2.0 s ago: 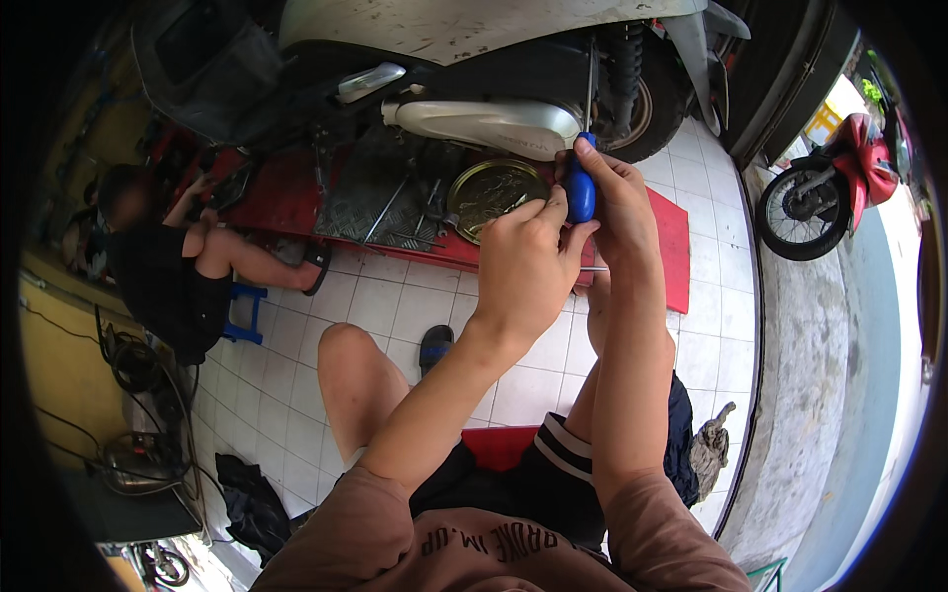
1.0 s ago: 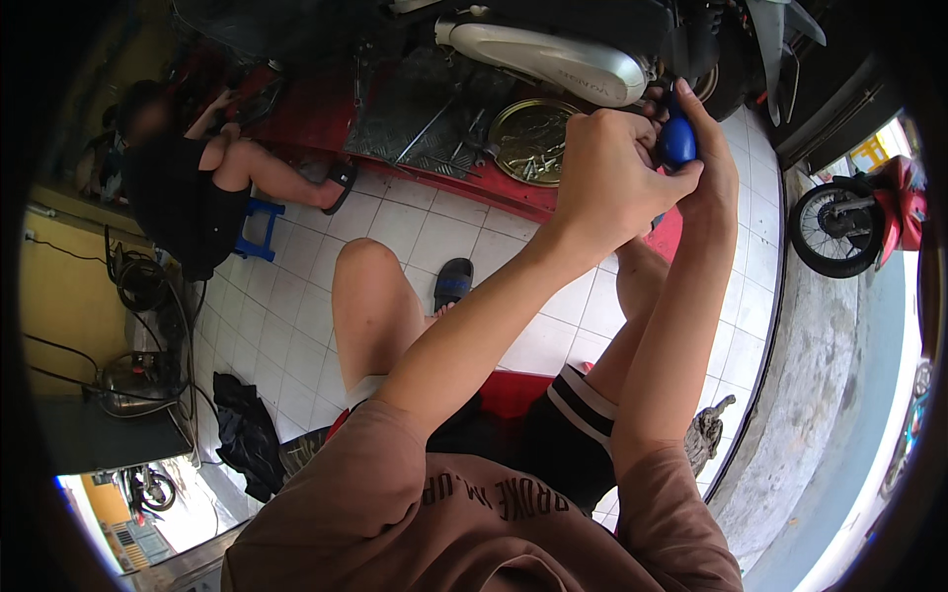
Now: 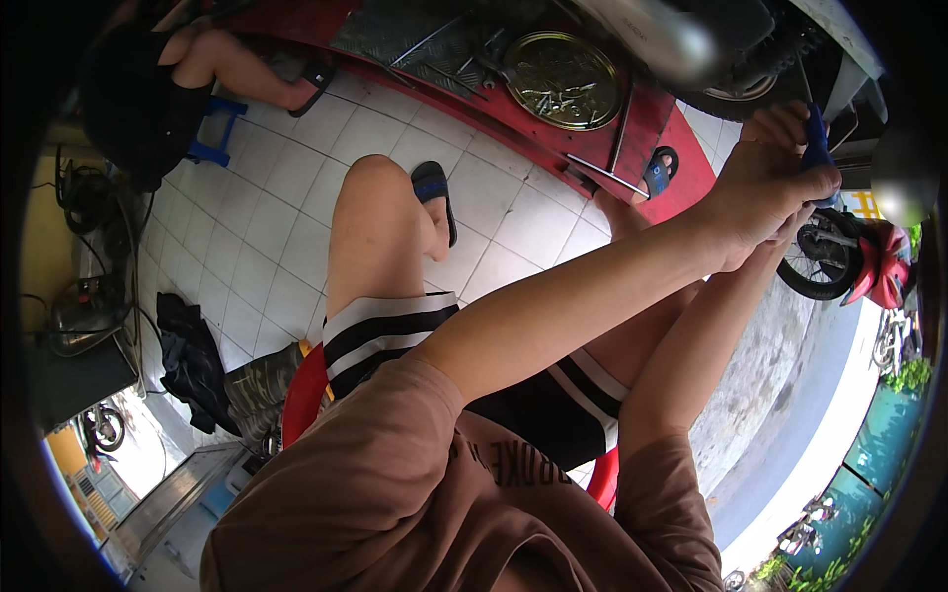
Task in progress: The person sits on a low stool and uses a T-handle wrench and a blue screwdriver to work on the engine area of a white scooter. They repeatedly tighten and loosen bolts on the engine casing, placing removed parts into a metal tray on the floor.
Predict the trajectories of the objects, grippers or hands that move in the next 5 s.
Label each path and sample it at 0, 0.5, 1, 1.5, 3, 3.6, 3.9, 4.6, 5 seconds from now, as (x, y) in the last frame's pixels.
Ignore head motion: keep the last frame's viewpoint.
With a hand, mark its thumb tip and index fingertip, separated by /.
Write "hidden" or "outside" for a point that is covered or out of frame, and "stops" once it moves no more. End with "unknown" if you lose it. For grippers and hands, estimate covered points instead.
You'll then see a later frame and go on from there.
blue-handled screwdriver: (815, 126) (750, 188) (736, 210) (725, 206) (642, 133) (644, 141) (643, 141) (613, 140) (588, 155)
left hand: (825, 186)/(801, 163) (633, 152)/(621, 153) (585, 121)/(593, 118) (586, 124)/(590, 116) (522, 32)/(532, 25) (520, 31)/(533, 32) (520, 32)/(533, 32) (526, 23)/(529, 24) (529, 16)/(520, 14)
right hand: (817, 140)/(805, 133) (736, 183)/(732, 193) (729, 208)/(725, 226) (713, 206)/(713, 219) (645, 133)/(661, 169) (643, 142)/(663, 171) (642, 142)/(661, 170) (614, 156)/(621, 145) (591, 173)/(580, 148)

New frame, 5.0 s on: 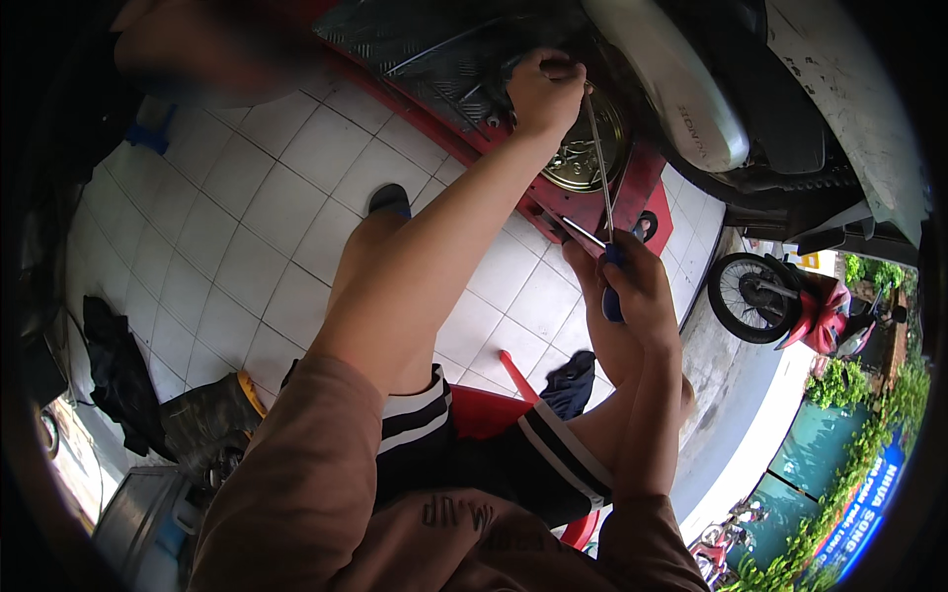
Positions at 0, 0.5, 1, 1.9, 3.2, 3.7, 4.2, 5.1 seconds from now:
blue-handled screwdriver: (612, 249) (610, 233) (618, 228) (644, 235) (705, 236) (721, 214) (727, 202) (702, 208)
small metal screw: (585, 84) (618, 104) (636, 100) hidden hidden hidden hidden hidden
left hand: (583, 67)/(568, 59) (620, 94)/(615, 92) (638, 89)/(639, 88) (693, 82)/(692, 77) (726, 132)/(710, 125) (673, 256)/(688, 305) (705, 258)/(680, 251) (679, 270)/(652, 261)
right hand: (610, 269)/(604, 239) (601, 247)/(602, 221) (609, 240)/(611, 216) (628, 248)/(636, 226) (709, 241)/(694, 216) (734, 222)/(712, 178) (716, 205)/(691, 202) (694, 196)/(671, 189)

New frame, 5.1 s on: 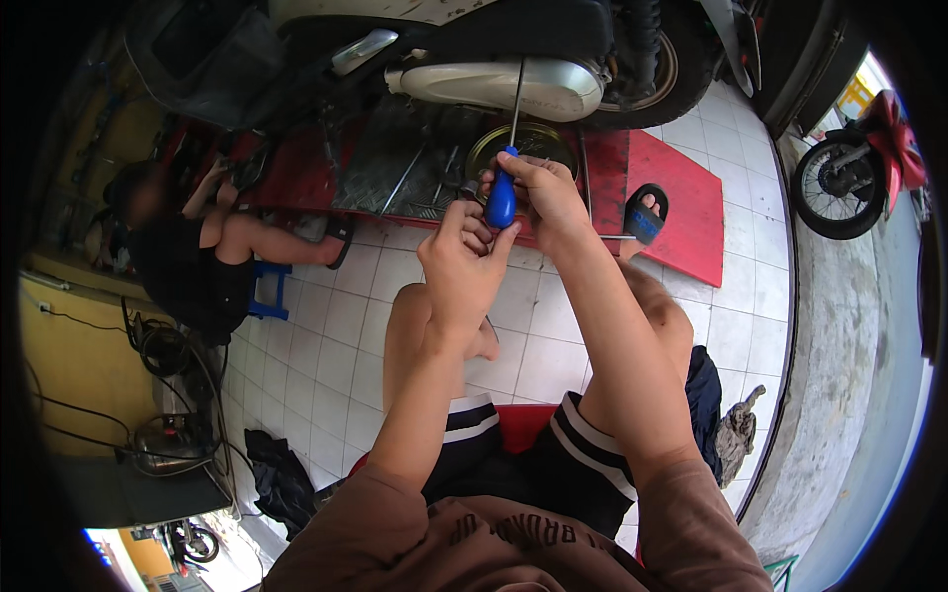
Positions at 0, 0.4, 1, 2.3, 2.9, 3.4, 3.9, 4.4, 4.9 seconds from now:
blue-handled screwdriver: (510, 157) (503, 166) (512, 161) (503, 153) (493, 148) (492, 150) (502, 154) (500, 150) (507, 153)
left hand: (507, 213)/(496, 222) (505, 223)/(488, 213) (514, 222)/(502, 227) (516, 204)/(479, 209) (490, 206)/(493, 211) (478, 201)/(517, 225) (513, 215)/(485, 207) (475, 198)/(509, 208) (520, 210)/(522, 213)
right hand: (504, 154)/(491, 166) (510, 152)/(503, 154) (504, 160)/(503, 166) (513, 145)/(503, 159) (518, 149)/(506, 161) (513, 154)/(491, 156) (523, 150)/(508, 159) (531, 149)/(512, 166) (524, 152)/(509, 156)

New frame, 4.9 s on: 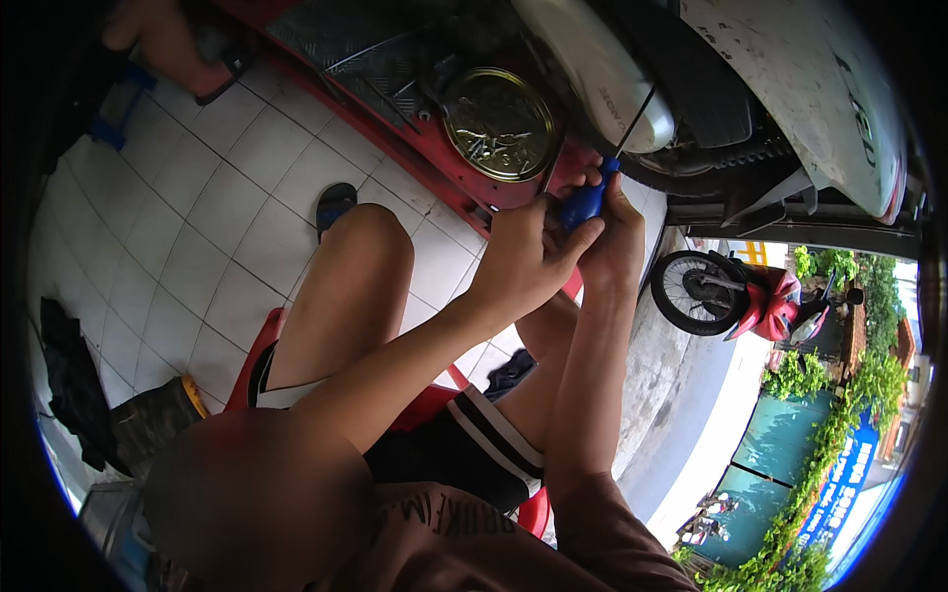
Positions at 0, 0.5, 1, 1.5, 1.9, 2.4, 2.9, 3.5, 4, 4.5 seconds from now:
blue-handled screwdriver: (612, 163) (619, 158) (612, 161) (641, 167) (640, 166) (633, 164) (620, 172) (614, 183) (607, 227) (628, 236)
left hand: (597, 231)/(576, 221) (575, 184)/(613, 244) (589, 238)/(569, 208) (601, 199)/(641, 248) (632, 225)/(617, 255) (623, 229)/(606, 244) (615, 231)/(590, 265) (601, 247)/(568, 263) (513, 200)/(507, 199) (510, 173)/(522, 167)
right hand: (620, 173)/(600, 159) (636, 174)/(606, 155) (625, 170)/(598, 177) (660, 179)/(636, 166) (668, 179)/(628, 187) (646, 167)/(618, 180) (633, 172)/(608, 173) (624, 179)/(600, 177) (618, 242)/(607, 248) (638, 254)/(627, 258)

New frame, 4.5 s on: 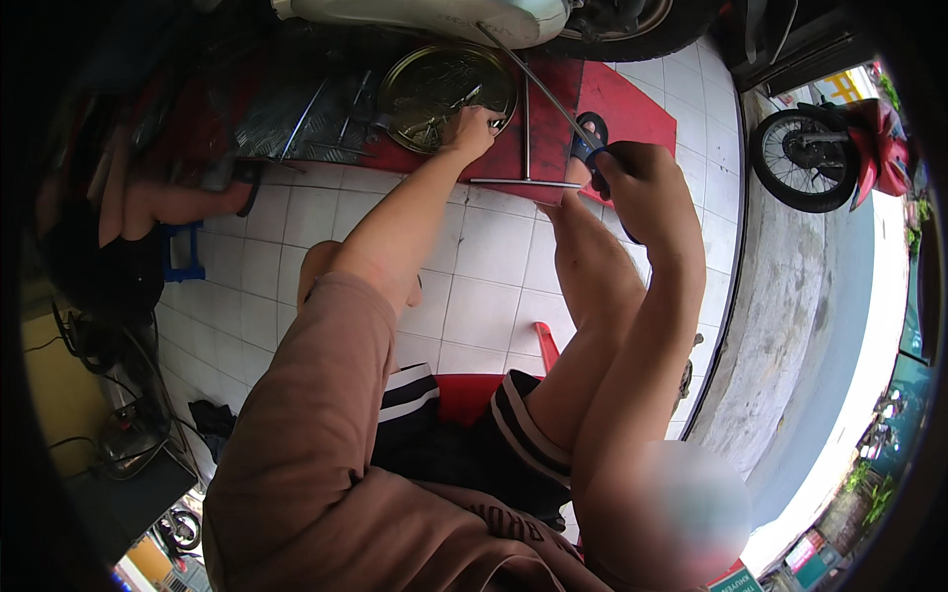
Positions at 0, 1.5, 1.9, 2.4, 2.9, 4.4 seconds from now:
blue-handled screwdriver: (587, 141) (484, 154) (488, 157) (471, 167) (467, 161) (426, 77)
small metal screw: hidden (345, 65) (349, 59) (338, 44) (342, 30) hidden
left hand: (492, 130)/(501, 117) (341, 69)/(344, 58) (346, 62)/(348, 52) (338, 50)/(334, 43) (346, 29)/(339, 23) outside
right hand: (608, 156)/(607, 167) (484, 162)/(495, 166) (488, 165)/(496, 168) (466, 172)/(473, 174) (453, 170)/(472, 168) (380, 80)/(374, 92)

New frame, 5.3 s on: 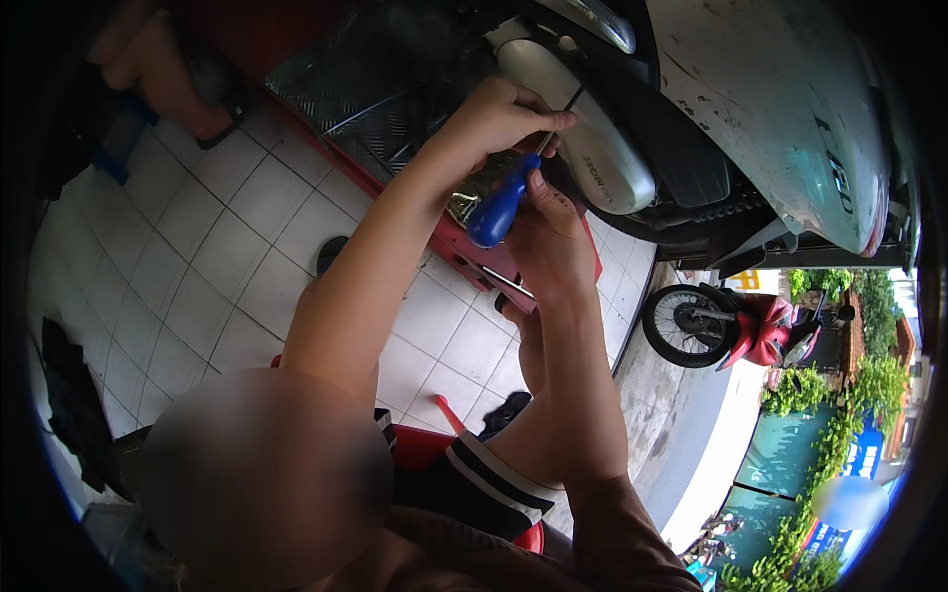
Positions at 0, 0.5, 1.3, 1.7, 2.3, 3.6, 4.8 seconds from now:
blue-handled screwdriver: (530, 164) (516, 149) (529, 147) (530, 164) (521, 138) (529, 143) (545, 167)
left hand: (570, 121)/(560, 125) (443, 171)/(471, 223) (464, 177)/(489, 224) (497, 221)/(476, 211) (461, 198)/(461, 175) (503, 193)/(484, 203) (519, 234)/(509, 207)
right hand: (543, 171)/(512, 172) (512, 158)/(493, 141) (519, 153)/(497, 139) (517, 145)/(497, 145) (521, 140)/(501, 145) (520, 139)/(504, 133) (558, 149)/(542, 157)

